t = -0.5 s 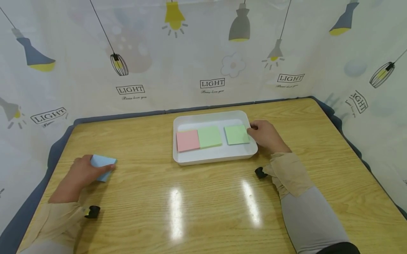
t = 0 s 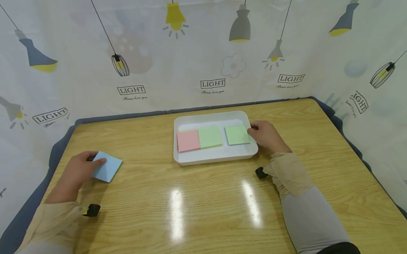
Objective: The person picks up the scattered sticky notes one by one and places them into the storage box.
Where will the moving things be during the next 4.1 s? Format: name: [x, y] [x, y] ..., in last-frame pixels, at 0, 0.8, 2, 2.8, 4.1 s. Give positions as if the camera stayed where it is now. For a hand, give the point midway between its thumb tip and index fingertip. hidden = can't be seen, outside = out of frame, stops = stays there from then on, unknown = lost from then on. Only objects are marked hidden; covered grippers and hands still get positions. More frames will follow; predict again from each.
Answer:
blue sticky note pad: [106, 167] [135, 145] [213, 127] [236, 130] [238, 134]
left hand: [106, 154] [132, 136] [205, 121] [228, 123] [225, 124]

